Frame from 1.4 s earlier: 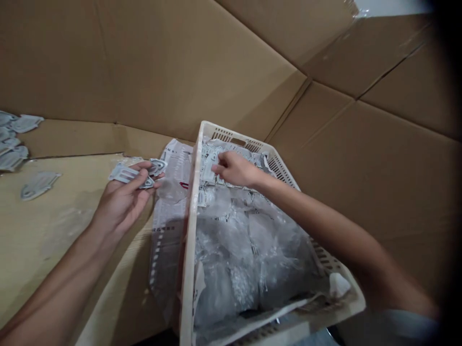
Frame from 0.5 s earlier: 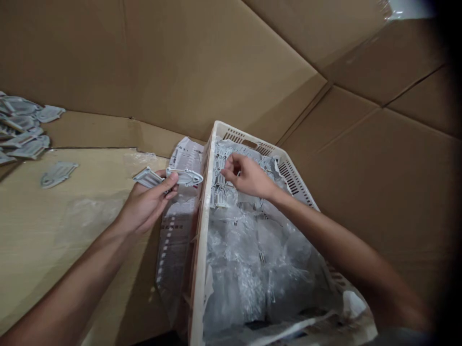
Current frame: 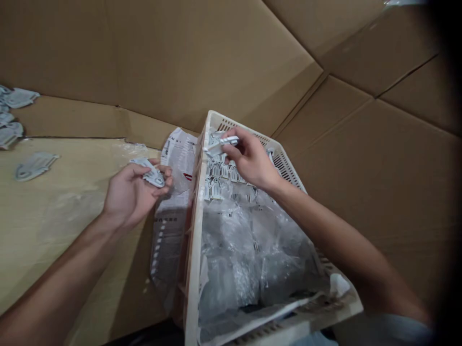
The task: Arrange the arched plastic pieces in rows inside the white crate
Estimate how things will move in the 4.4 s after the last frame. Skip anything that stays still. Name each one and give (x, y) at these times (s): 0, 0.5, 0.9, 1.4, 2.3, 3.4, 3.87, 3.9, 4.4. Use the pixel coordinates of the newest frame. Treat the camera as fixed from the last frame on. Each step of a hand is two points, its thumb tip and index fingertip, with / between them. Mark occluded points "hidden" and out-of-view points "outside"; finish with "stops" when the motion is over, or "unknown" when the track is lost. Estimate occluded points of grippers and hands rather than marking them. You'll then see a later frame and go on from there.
white arched plastic piece: (222, 143) (229, 188) (225, 190) (223, 190) (219, 191) stops
white arched plastic piece: (149, 173) (161, 172) (168, 171) (185, 170) (235, 192) (226, 191) stops
white arched plastic piece: (36, 166) (36, 166) (36, 166) (36, 166) (36, 166) (246, 166) (260, 183) (257, 185) (245, 194)
left hand: (157, 171)/(161, 164) (175, 168)/(174, 165) (178, 172)/(174, 169) (176, 174)/(178, 172) (166, 166)/(166, 170) (242, 177)/(243, 167) (180, 148)/(171, 134) (168, 145)/(155, 137) unknown
right hand: (217, 149)/(216, 148) (229, 184)/(228, 180) (226, 184)/(230, 182) (175, 177)/(182, 172) (235, 192)/(240, 189) (255, 171)/(246, 161) (254, 180)/(261, 187) (253, 181)/(260, 188) (240, 192)/(252, 200)

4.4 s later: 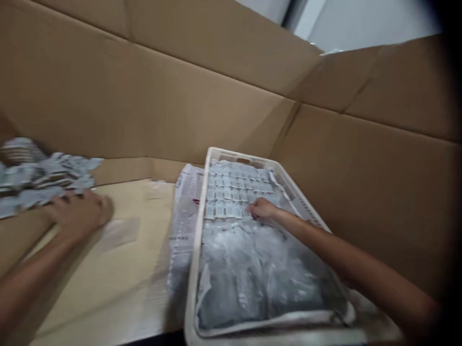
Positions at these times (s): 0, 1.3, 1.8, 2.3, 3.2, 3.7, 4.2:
white arched plastic piece: (248, 210) (238, 211) stops
bunch of white and gold arched pieces: hidden hidden hidden hidden (208, 158) (183, 154) (189, 156)
right hand: (245, 209)/(256, 216) (241, 203)/(253, 212) (277, 179)/(280, 194) (265, 191)/(269, 206) (213, 170)/(219, 159) unknown

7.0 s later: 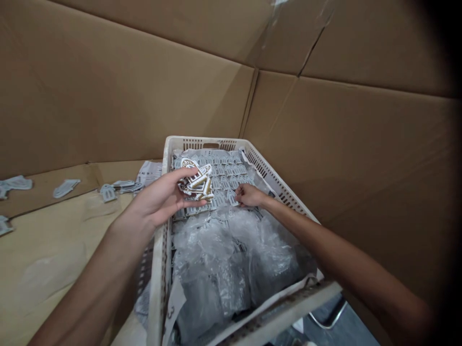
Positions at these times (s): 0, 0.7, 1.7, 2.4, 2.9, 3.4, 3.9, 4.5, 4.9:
bunch of white and gold arched pieces: (196, 182) (210, 193) (206, 193) (222, 217) (203, 194) (207, 197) (212, 199) (213, 194) (219, 196)
white arched plastic piece: hidden hidden hidden (228, 179) (255, 191) (251, 194) hidden hidden hidden
white arched plastic piece: hidden hidden hidden hidden hidden hidden hidden (229, 168) (247, 154)
left hand: (202, 172)/(204, 172) (230, 208)/(221, 196) (227, 203)/(217, 198) (225, 225)/(219, 217) (209, 194)/(203, 188) (217, 199)/(208, 192) (220, 198)/(212, 193) (212, 191)/(219, 170) (212, 193)/(222, 178)
right hand: (236, 200)/(237, 197) (206, 190)/(222, 187) (242, 197)/(246, 196) (227, 180)/(223, 179) (258, 191)/(256, 186) (252, 193)/(251, 191) (229, 194)/(220, 173) (236, 162)/(235, 161) (249, 154)/(254, 151)

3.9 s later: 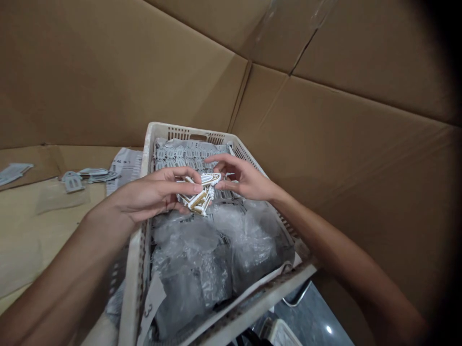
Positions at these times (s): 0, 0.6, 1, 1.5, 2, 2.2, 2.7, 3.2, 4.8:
bunch of white and gold arched pieces: (199, 192) (200, 187) (206, 189) (191, 172) (191, 173) (186, 169) (162, 163) (143, 156) (154, 164)
white arched plastic piece: hidden (219, 159) (237, 147) (249, 185) (238, 187) (238, 188) (237, 190) stops
white arched plastic piece: hidden hidden hidden hidden hidden hidden (191, 170) (165, 227) (156, 231)
left hand: (208, 191)/(200, 186) (200, 183)/(208, 162) (200, 185)/(211, 170) (188, 167)/(195, 157) (197, 169)/(189, 164) (194, 170)/(187, 163) (174, 161)/(165, 155) (155, 153)/(147, 145) (160, 164)/(157, 150)
right hand: (216, 188)/(208, 166) (225, 155)/(225, 154) (239, 148)/(244, 146) (250, 184)/(246, 183) (239, 182)/(235, 182) (208, 177)/(204, 156) (199, 173)/(199, 168) (171, 226)/(174, 224) (180, 215)/(177, 214)

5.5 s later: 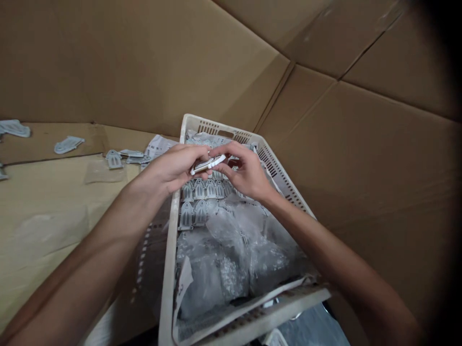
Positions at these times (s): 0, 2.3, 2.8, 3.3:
bunch of white and gold arched pieces: (204, 163) (203, 158) (210, 162) (230, 171)
left hand: (212, 160)/(214, 155) (211, 160)/(208, 160) (215, 164)/(214, 168) (226, 175)/(230, 169)
right hand: (211, 165)/(212, 155) (230, 211)/(230, 204) (225, 211)/(229, 203) (228, 178)/(227, 163)

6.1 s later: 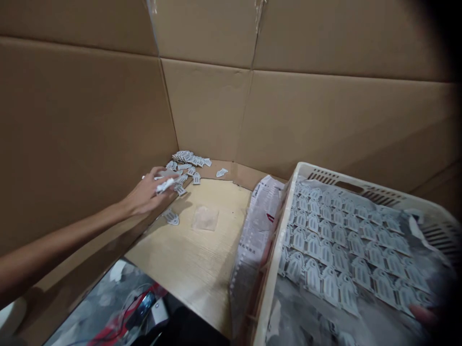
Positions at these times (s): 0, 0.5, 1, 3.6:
second bunch of white and gold arched pieces: (165, 183) (147, 187) (167, 214) (239, 168)
left hand: (173, 190)/(179, 179) (155, 187)/(166, 175) (175, 218)/(190, 218) (246, 169)/(251, 168)

